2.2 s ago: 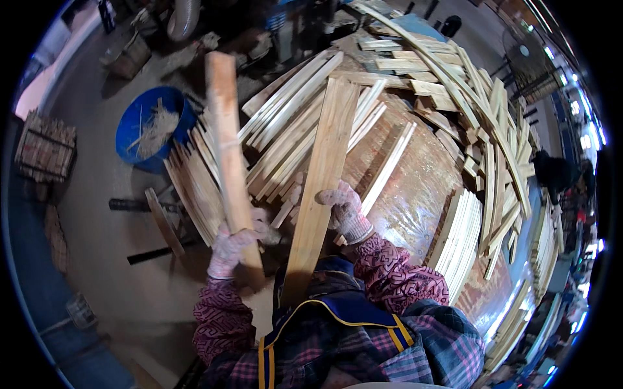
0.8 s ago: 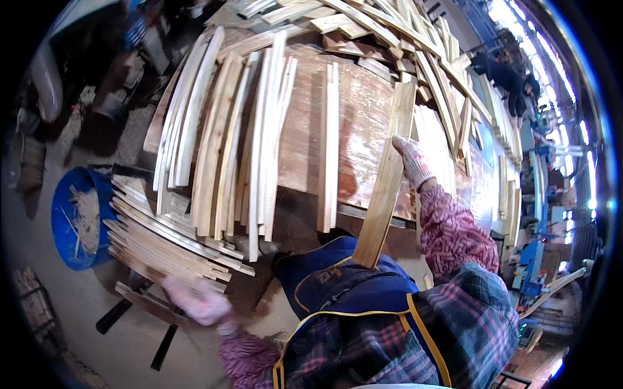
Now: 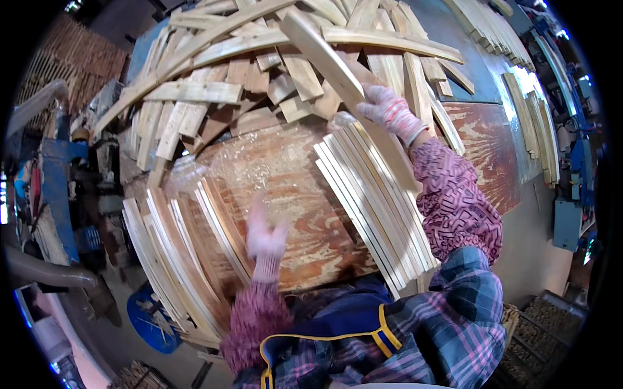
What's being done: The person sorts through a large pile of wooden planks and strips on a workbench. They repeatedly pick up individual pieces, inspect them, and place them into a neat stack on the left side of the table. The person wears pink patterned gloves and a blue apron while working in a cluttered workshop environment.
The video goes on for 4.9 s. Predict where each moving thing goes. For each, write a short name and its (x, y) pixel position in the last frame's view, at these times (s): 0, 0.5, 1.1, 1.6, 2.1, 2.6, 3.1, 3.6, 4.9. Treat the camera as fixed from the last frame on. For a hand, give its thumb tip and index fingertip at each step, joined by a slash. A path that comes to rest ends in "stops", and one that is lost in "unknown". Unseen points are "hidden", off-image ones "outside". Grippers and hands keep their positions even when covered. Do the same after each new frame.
wide yellowish plank: (355, 97) (412, 175) stops
pale pinkish plank: hidden (295, 173) (191, 261) (181, 260) (181, 260) (181, 260) hidden hidden hidden
orange-tinted plank: hidden hidden (300, 242) (249, 237) (229, 214) stops
long knotty pale plank: hidden hidden hidden hidden (217, 140) (292, 168) (302, 112) (483, 157) (483, 157)
tan wooden plank: hidden hidden hidden hidden hidden (256, 94) (256, 94) (292, 50) (244, 225)
left hand: (284, 219)/(262, 195) (313, 214)/(308, 198) (210, 286)/(183, 271) (250, 275)/(216, 262) (275, 272)/(243, 258) (244, 229)/(236, 200) (264, 149)/(224, 131) (329, 129)/(286, 107) (265, 265)/(229, 252)
right hand: (360, 108)/(360, 97) (392, 118)/(387, 87) (317, 245)/(297, 237) (259, 250)/(262, 235) (206, 151)/(215, 141) (352, 262)/(350, 247) (398, 245)/(410, 237) (451, 148)/(465, 135) (256, 241)/(259, 224)

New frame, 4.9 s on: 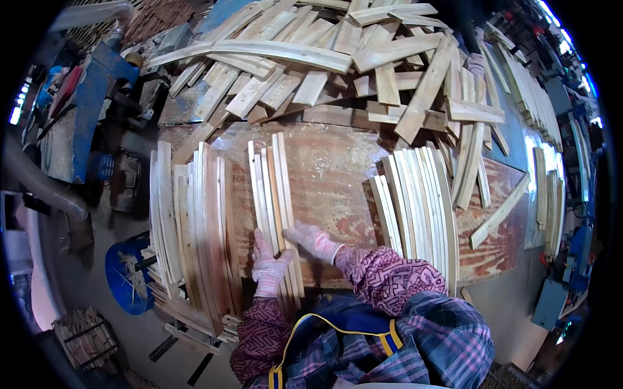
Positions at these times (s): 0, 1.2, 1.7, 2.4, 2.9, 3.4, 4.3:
tan wooden plank: (288, 209) (278, 187) hidden hidden hidden hidden hidden
pale flat plank: hidden (339, 151) (281, 190) (277, 216) hidden hidden hidden
light wooden slat: hidden hidden (419, 74) (226, 209) (212, 220) (227, 212) hidden
beige wooden plank: hidden hidden hidden (420, 120) (306, 216) (304, 198) hidden
left hand: (291, 255)/(257, 233) (325, 200)/(311, 186) (306, 221)/(285, 199) (242, 267)/(227, 252) (225, 266)/(192, 245) (196, 224)/(185, 218) (310, 137)/(307, 139)
right hand: (294, 229)/(298, 214) (345, 190)/(342, 186) (405, 99)/(405, 99) (417, 148)/(409, 141) (314, 259)/(319, 243) (233, 243)/(245, 218) (380, 141)/(399, 125)

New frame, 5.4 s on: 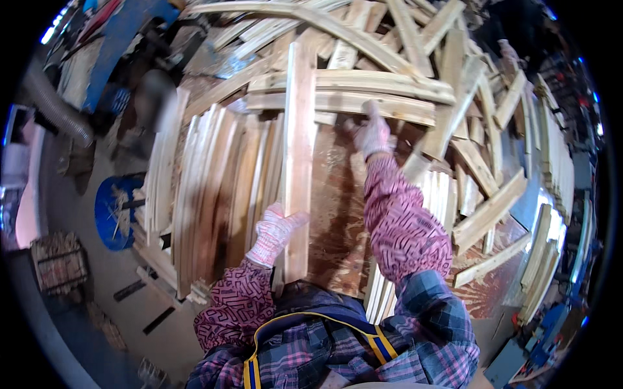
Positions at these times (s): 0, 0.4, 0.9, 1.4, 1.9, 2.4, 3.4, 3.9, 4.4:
pink-streaked planks: (299, 160) (248, 192) (259, 196) (259, 196) (259, 196) (259, 196) hidden hidden hidden
long beige plank: (341, 105) (390, 203) (314, 207) (314, 207) (314, 207) (314, 207) hidden hidden hidden
knotty yellow plank: (350, 84) (350, 84) (369, 111) (338, 198) (333, 203) (333, 203) hidden hidden hidden
long pale slat: hidden hidden (424, 118) (424, 118) (445, 170) (351, 196) (332, 207) (332, 207) hidden
wide knotty plank: hidden hidden hidden hidden hidden hidden (298, 133) (247, 181) (250, 195)
smooth tan plank: hidden hidden hidden hidden hidden hidden hidden (377, 132) (242, 155)
left hand: (304, 218)/(290, 207) (248, 239)/(238, 221) (247, 214)/(237, 203) (258, 211)/(246, 203) (262, 212)/(254, 202) (269, 208)/(250, 197) (296, 231)/(282, 194) (247, 254)/(218, 228) (252, 258)/(224, 231)
right hand: (373, 107)/(368, 109) (421, 159)/(419, 153) (370, 123)/(382, 116) (329, 184)/(340, 189) (442, 183)/(452, 175) (346, 225)/(353, 206) (347, 73)/(349, 83) (369, 190)/(367, 181) (267, 231)/(273, 210)

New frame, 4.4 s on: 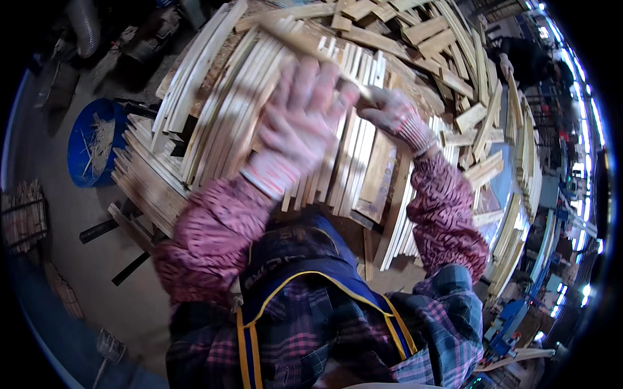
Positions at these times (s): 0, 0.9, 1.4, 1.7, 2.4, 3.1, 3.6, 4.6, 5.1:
wide yellowish plank: hidden hidden hidden hidden (450, 190) (450, 190) hidden (442, 189) (450, 210)
wide knotty plank: (298, 102) (289, 129) (289, 129) hidden hidden hidden hidden hidden hidden
smooth tan plank: (311, 58) (261, 105) (263, 110) (263, 110) (263, 110) hidden hidden hidden hidden
bundle of pale slats: hidden (325, 132) (325, 132) (325, 132) (325, 132) (345, 121) (440, 79) (347, 160) (394, 194)
left hand: (347, 126)/(346, 83) (277, 139)/(266, 123) (283, 185)/(286, 171) (285, 187)/(283, 171) (262, 144)/(249, 126) (338, 104)/(318, 93) (400, 26)/(398, 3) (319, 138)/(298, 126) (375, 167)/(367, 149)
right hand: (356, 110)/(355, 98) (356, 149)/(366, 144) (338, 147)/(351, 136) (344, 167)/(334, 161) (380, 131)/(391, 117) (376, 104)/(386, 118) (497, 103)/(503, 95) (441, 214)/(449, 217) (439, 226)/(433, 230)

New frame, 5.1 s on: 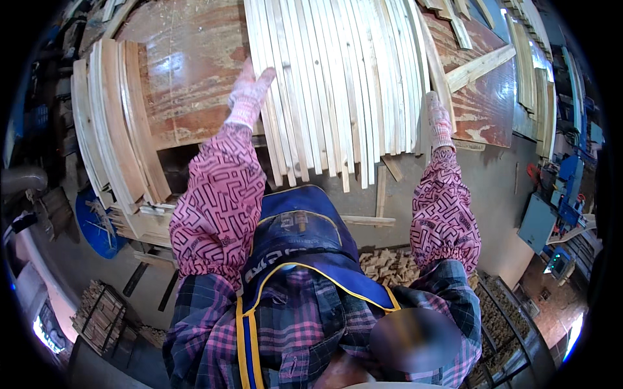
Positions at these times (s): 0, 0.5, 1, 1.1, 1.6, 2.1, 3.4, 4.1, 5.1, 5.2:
wide yellowish plank: (435, 68) (448, 69) (431, 67) (429, 67) (431, 69) (428, 73) hidden hidden hidden hidden
bundle of pale slats: (302, 88) (308, 66) stops
long thin pale slat: hidden hidden (327, 78) (325, 82) (358, 85) (221, 76) (170, 87) (166, 104) stops
left hand: (272, 70)/(256, 58) (332, 209)/(324, 188) (346, 179)/(333, 174) (344, 181)/(337, 178) (367, 145)/(369, 137) (240, 119)/(220, 90) (169, 144)/(154, 128) (166, 48)/(146, 35) outside/(140, 6) outside/(146, 10)
right hand: (430, 94)/(429, 102) (462, 122)/(472, 130) (439, 125)/(440, 129) (439, 125)/(436, 128) (436, 128)/(433, 130) (423, 145)/(424, 142) (291, 38)/(307, 19) outside outside outside

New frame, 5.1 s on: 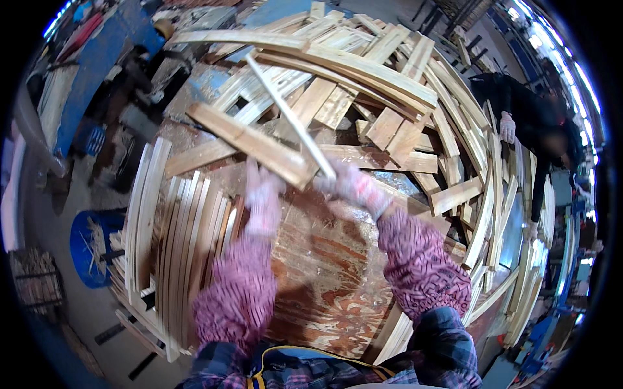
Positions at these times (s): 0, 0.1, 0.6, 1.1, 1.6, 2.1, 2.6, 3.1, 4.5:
brownish wooden plank: (250, 144) (252, 148) (280, 159) (273, 161) (272, 258) (259, 290) (260, 320) stops
thin white slat: (290, 117) (298, 133) (266, 157) (260, 159) (260, 251) (251, 284) (253, 310) stops
broad cream plank: (375, 73) (375, 73) (375, 73) (382, 62) (369, 169) (351, 253) (345, 310) (309, 363) (269, 287)
whitish knotty plank: hidden hidden hidden (331, 72) (337, 171) (311, 274) (311, 274) (311, 274) hidden
tan grained plank: hidden hidden hidden hidden (353, 199) (333, 348) (333, 348) (333, 348) (341, 285)
left hand: (279, 164)/(254, 153) (281, 183)/(260, 170) (287, 212)/(290, 203) (284, 231)/(284, 214) (293, 321)/(283, 287) (253, 330)/(240, 306) (328, 326)/(325, 302) (263, 328)/(273, 317) (266, 316)/(252, 291)
right hand: (314, 184)/(319, 153) (312, 212)/(318, 178) (317, 182)/(313, 155) (392, 86)/(380, 59) (387, 233)/(394, 198) (355, 300)/(383, 278) (349, 324)/(333, 320) (367, 341)/(359, 334) (346, 307)/(371, 286)

